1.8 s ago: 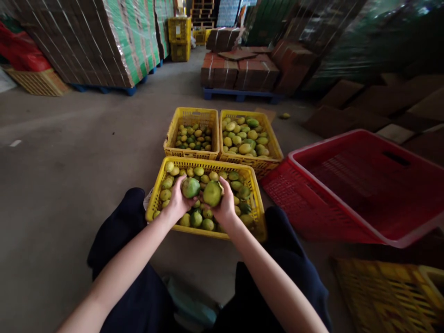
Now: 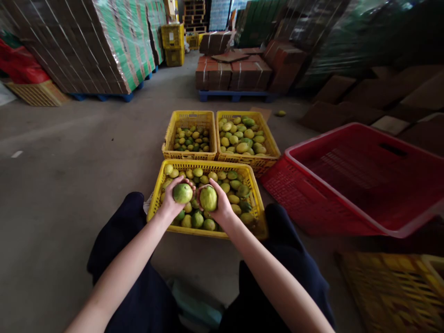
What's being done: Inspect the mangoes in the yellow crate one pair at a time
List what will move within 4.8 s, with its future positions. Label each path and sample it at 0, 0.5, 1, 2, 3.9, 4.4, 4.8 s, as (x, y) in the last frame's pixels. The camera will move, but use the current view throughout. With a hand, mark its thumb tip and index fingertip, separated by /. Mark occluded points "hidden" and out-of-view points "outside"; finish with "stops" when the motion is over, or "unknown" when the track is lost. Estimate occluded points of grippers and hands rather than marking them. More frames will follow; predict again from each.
round green mango: (182, 193) (181, 189) (186, 186) (197, 188) hidden hidden hidden
large yellow-green mango: (209, 198) (206, 190) (214, 194) (221, 191) (214, 245) hidden hidden
left hand: (184, 176)/(184, 179) (177, 178)/(182, 176) (181, 177)/(183, 174) (193, 178)/(195, 174) unknown
right hand: (207, 178)/(202, 188) (210, 178)/(201, 180) (219, 179)/(213, 177) (228, 177)/(220, 171) (208, 231)/(208, 233) (239, 146)/(235, 151) unknown

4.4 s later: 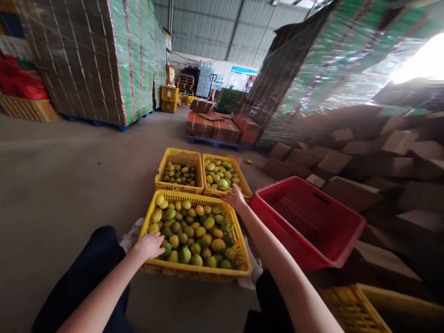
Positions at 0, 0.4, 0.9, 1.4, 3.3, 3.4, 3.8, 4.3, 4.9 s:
small green mango: hidden hidden hidden hidden (173, 214) (173, 214) (167, 210) (190, 208) (197, 214)
large oblong yellowish mango: hidden hidden hidden hidden hidden hidden (187, 235) (196, 224) (210, 216)

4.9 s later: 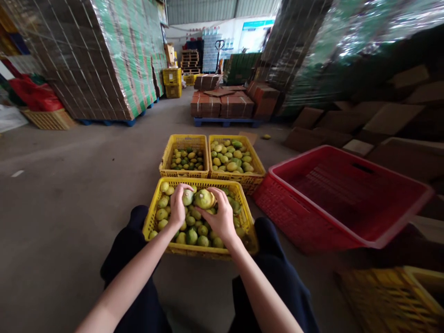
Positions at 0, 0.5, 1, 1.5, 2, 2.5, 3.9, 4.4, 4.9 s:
small green mango: (187, 197) (184, 203) (178, 199) (179, 201) (181, 203) (183, 203) (184, 214) (174, 211) (184, 209)
large oblong yellowish mango: (204, 199) (201, 202) (193, 203) (194, 202) (196, 205) (198, 205) (201, 210) (201, 215) (205, 213)
left hand: (181, 185)/(190, 193) (177, 192)/(180, 197) (172, 187)/(173, 192) (179, 187)/(177, 190) (181, 191)/(180, 191) (183, 193)/(181, 193) (186, 202)/(186, 203) (172, 198)/(177, 202) (182, 190)/(187, 204)
right hand: (198, 206)/(205, 191) (201, 208)/(200, 191) (189, 212)/(197, 198) (199, 203)/(193, 198) (200, 199)/(191, 196) (199, 197)/(192, 197) (200, 197)/(199, 199) (201, 199)/(198, 204) (207, 195)/(202, 204)

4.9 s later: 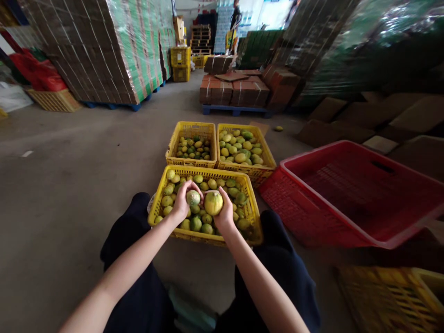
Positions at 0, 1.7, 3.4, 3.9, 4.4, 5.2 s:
small green mango: (193, 198) (201, 184) (199, 163) hidden hidden hidden
large oblong yellowish mango: (214, 203) (215, 193) (237, 195) (205, 230) hidden hidden
left hand: (191, 178)/(196, 193) (203, 176)/(202, 177) (190, 173)/(194, 177) (187, 219)/(186, 216) (183, 215)/(181, 211) (184, 212)/(182, 206)
right hand: (217, 185)/(211, 194) (216, 182)/(216, 185) (239, 184)/(236, 185) (202, 217)/(202, 220) (235, 165)/(237, 164) (232, 201)/(228, 193)

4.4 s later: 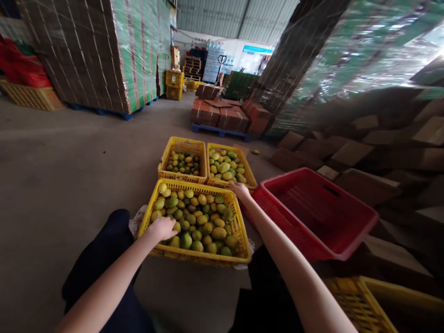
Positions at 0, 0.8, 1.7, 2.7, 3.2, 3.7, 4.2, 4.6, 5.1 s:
large green mango with pale patch: hidden hidden (162, 194) (199, 193) (202, 201) (185, 200) (185, 204) (190, 200) (188, 202)
small light yellow-green mango: hidden hidden hidden (211, 200) (222, 200) (210, 202) (200, 206) (208, 204) (213, 202)
left hand: (176, 231)/(173, 227) (177, 227)/(175, 221) (153, 187)/(163, 182) (199, 193)/(194, 189) (215, 211)/(204, 195) (197, 206)/(187, 192) (191, 210)/(188, 195) (198, 201)/(194, 196) (185, 190)/(190, 190)
right hand: (225, 183)/(227, 182) (220, 216)/(217, 208) (189, 226)/(188, 223) (203, 206)/(211, 195) (218, 204)/(223, 193) (204, 210)/(212, 197) (195, 213)/(201, 203) (203, 205)/(210, 202) (217, 194)/(210, 198)

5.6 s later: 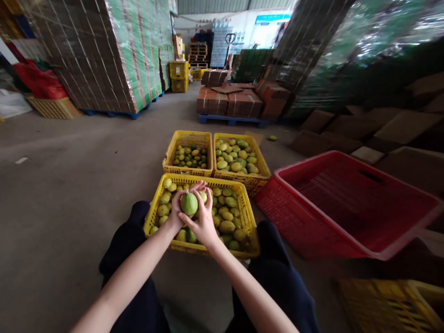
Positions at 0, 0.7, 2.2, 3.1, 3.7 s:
large green mango with pale patch: (189, 203) (204, 197) (206, 206) (207, 211) (210, 211)
small light yellow-green mango: (202, 197) (180, 198) (184, 200) (184, 205) (186, 201)
left hand: (187, 190)/(199, 179) (173, 176)/(180, 190) (183, 184)/(184, 190) (183, 190)/(184, 193) (189, 188)/(190, 190)
right hand: (178, 213)/(191, 190) (198, 203)/(205, 187) (206, 189)/(204, 194) (207, 190)/(197, 196) (209, 193)/(202, 198)

